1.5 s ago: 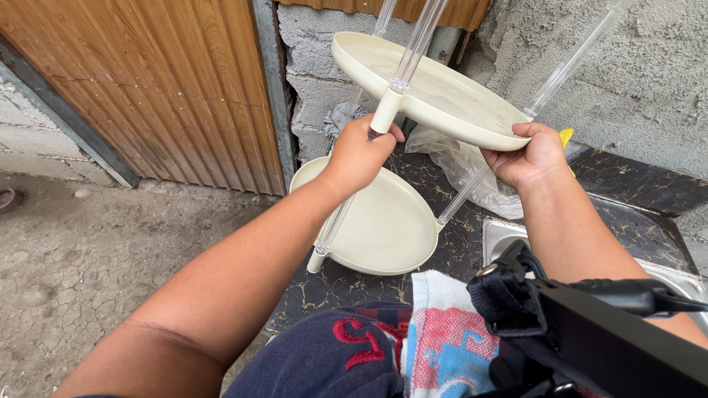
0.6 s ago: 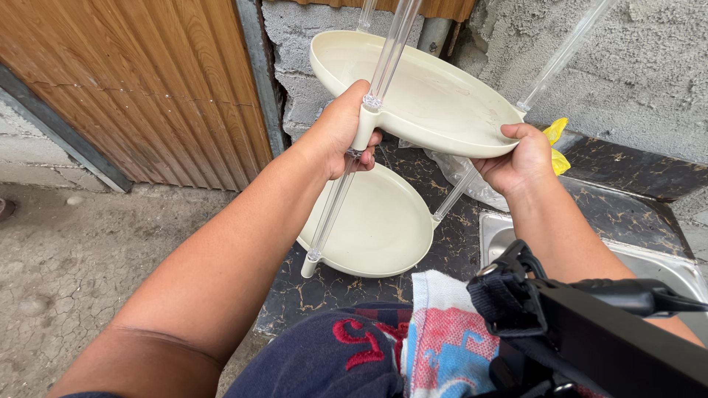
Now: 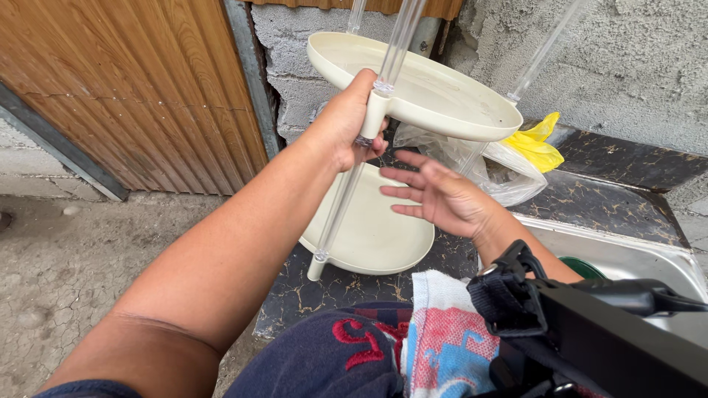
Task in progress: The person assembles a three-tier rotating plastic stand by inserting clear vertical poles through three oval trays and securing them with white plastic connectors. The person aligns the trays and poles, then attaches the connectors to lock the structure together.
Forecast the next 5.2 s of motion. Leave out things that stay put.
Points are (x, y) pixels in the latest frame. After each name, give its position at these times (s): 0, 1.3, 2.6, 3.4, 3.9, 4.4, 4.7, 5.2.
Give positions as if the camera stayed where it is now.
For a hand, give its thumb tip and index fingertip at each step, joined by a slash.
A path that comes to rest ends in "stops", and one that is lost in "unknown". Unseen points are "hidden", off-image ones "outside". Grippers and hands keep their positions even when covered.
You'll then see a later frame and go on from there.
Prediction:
cream tiered stand with clear poles: (416, 88) (413, 77) (415, 73) (415, 74) (414, 71) (414, 72) (413, 75) (421, 74)
left hand: (379, 74)/(388, 103) (358, 57)/(386, 78) (360, 58)/(388, 75) (361, 60)/(387, 77) (358, 59)/(383, 77) (356, 62)/(378, 78) (356, 64)/(378, 78) (424, 97)/(411, 86)
right hand: (431, 165)/(397, 154) (409, 162)/(407, 179) (412, 171)/(413, 182) (425, 131)/(411, 133) (424, 131)/(417, 140) (398, 208)/(391, 218) (404, 209)/(399, 218) (417, 132)/(406, 136)

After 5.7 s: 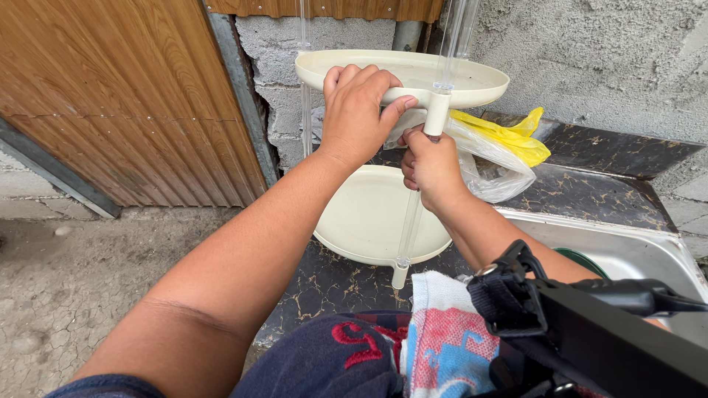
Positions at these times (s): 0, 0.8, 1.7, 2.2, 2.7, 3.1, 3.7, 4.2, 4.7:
cream tiered stand with clear poles: (405, 80) (408, 80) (408, 84) (398, 98) (396, 101) (404, 106) (421, 107) (393, 107) (384, 96)
left hand: (412, 101)/(395, 91) (410, 100)/(393, 91) (403, 115)/(384, 105) (363, 111)/(309, 86) (332, 118)/(331, 117) (331, 122)/(329, 120) (358, 57)/(360, 49) outside/(406, 15) outside/(357, 8)
right hand: (405, 131)/(404, 142) (398, 178)/(394, 187) (396, 135)/(403, 149) (372, 167)/(367, 163) (343, 183)/(347, 186) (359, 194)/(359, 179) (432, 164)/(418, 174) (442, 77)/(430, 81) (452, 12)/(439, 14)

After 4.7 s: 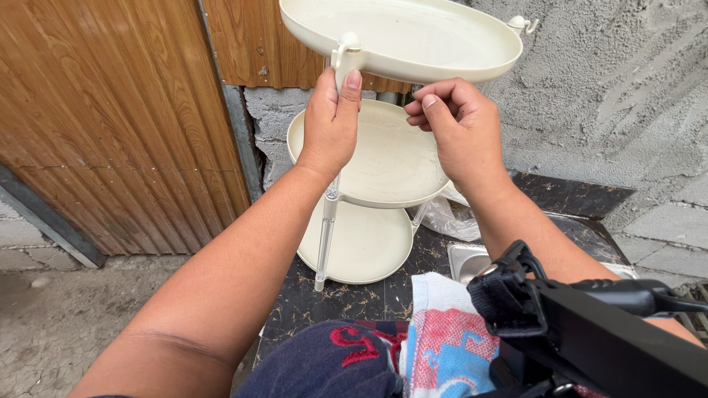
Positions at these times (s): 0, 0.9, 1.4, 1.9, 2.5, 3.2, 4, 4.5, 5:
cream tiered stand with clear poles: (376, 155) (367, 158) (371, 160) (369, 156) (368, 154) (357, 157) (338, 152) (362, 164) (378, 179)
cream tray with hook sockets: (403, 35) (386, 29) (389, 34) (393, 28) (390, 23) (372, 27) (393, 26) (428, 40) (426, 35)
white hook connector: (347, 44) (312, 32) (279, 24) (257, 2) outside outside hidden hidden hidden
left hand: (356, 74)/(355, 90) (318, 62)/(328, 88) (292, 53)/(298, 80) (279, 44)/(269, 39) (273, 40)/(253, 26) (294, 95)/(240, 71) (278, 172)/(255, 155) (309, 145)/(313, 148) (377, 74)/(335, 23)
right hand: (428, 96)/(418, 97) (523, 59)/(529, 57) (494, 59)/(492, 55) (492, 60)/(499, 60) (495, 64)/(492, 63) (450, 85)/(444, 88) (427, 86)/(415, 92) (385, 89)/(389, 94) (348, 85)/(347, 69)

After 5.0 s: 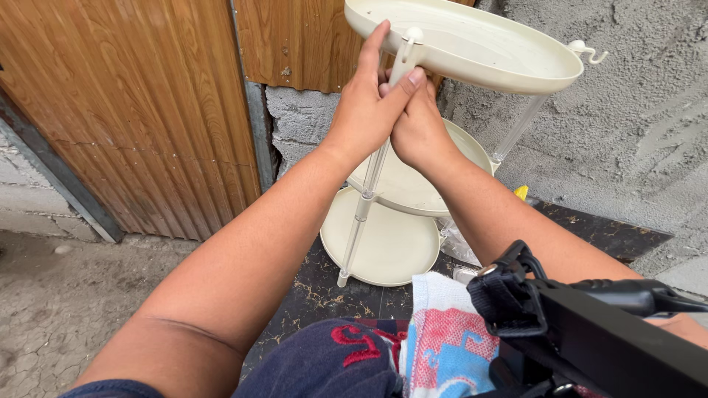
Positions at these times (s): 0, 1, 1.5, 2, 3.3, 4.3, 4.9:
cream tiered stand with clear poles: (404, 179) (396, 154) (403, 152) (404, 150) (405, 151) (404, 150) (411, 140)
cream tray with hook sockets: (465, 42) (436, 35) (451, 38) (451, 34) (453, 31) (454, 31) outside
left hand: (415, 75)/(378, 22) (345, 12)/(335, 2) (351, 12)/outside (348, 14)/outside (354, 24)/outside (361, 17)/(348, 13) outside
right hand: (384, 84)/(384, 69) (520, 75)/(525, 65) (533, 67)/(537, 62) (536, 63)/(547, 58) (543, 57)/(553, 48) (547, 62)/(561, 47) (559, 43)/(564, 32)

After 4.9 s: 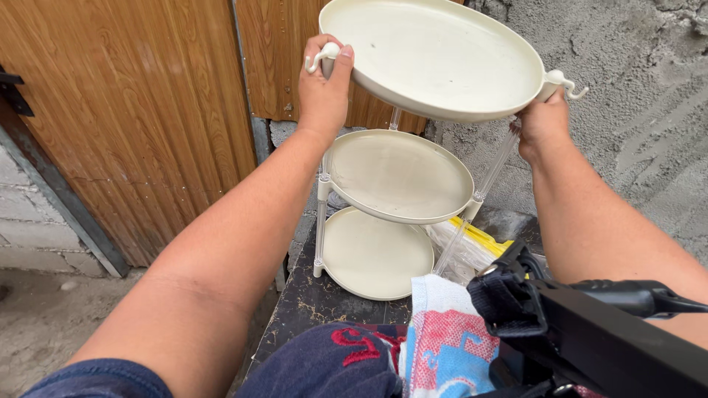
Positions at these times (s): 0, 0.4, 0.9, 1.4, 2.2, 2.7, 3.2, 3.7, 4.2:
cream tiered stand with clear poles: (398, 176) (415, 181) stops
cream tray with hook sockets: (431, 55) (403, 87) (394, 152) (383, 275) (398, 270) (407, 287) (390, 301) (380, 301) (379, 304)
white hook connector: hidden hidden hidden (482, 245) (487, 255) (489, 254) (449, 244) (414, 231) (420, 227)
left hand: (349, 51)/(342, 51) (320, 114)/(293, 90) (282, 170)/(270, 151) (312, 239)/(309, 217) (339, 233)/(323, 220) (337, 244)/(341, 255) (288, 241)/(267, 245) (387, 242)/(379, 234) (390, 242)/(383, 240)
right hand: (523, 89)/(528, 79) (487, 130)/(520, 101) (458, 207)/(459, 197) (468, 260)/(459, 255) (469, 263)/(468, 255) (473, 262)/(473, 259) (438, 252)/(440, 253) (407, 246)/(412, 240) (413, 230)/(424, 236)

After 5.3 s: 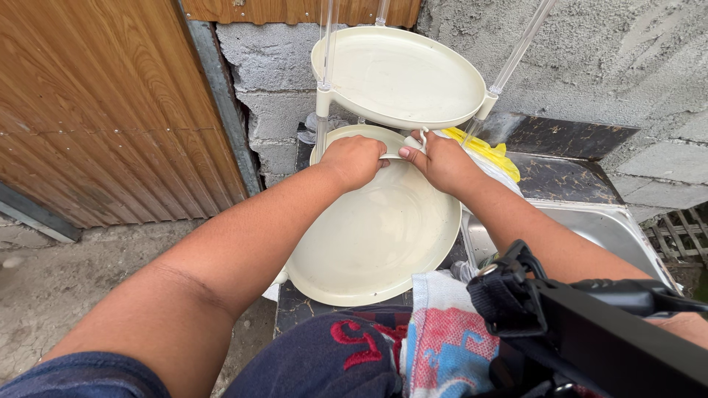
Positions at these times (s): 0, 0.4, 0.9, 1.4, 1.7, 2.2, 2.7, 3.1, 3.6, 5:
cream tray with hook sockets: (374, 230) (372, 231) (374, 232) (378, 227) (374, 227) (375, 226) (377, 223) (382, 223) (374, 224) (351, 205)
white hook connector: (418, 142) (417, 144) (408, 139) (427, 139) (419, 142) (409, 143) (425, 134) (439, 125) (465, 124) (440, 103)
left hand: (386, 164)/(375, 165) (383, 161)/(373, 162) (382, 162)/(374, 162) (384, 158)/(386, 159) (381, 156)/(381, 158) (376, 157)/(378, 157) (386, 157)/(381, 156) (391, 158)/(382, 159) (371, 155)/(361, 158) (264, 174)/(272, 187)
right hand: (401, 149)/(418, 135) (408, 153)/(417, 135) (410, 157)/(404, 139) (436, 120)/(422, 155) (413, 126)/(411, 148) (402, 145)/(402, 152) (399, 166)/(399, 144) (435, 112)/(429, 120) (466, 106)/(467, 98) (438, 184)/(431, 185)

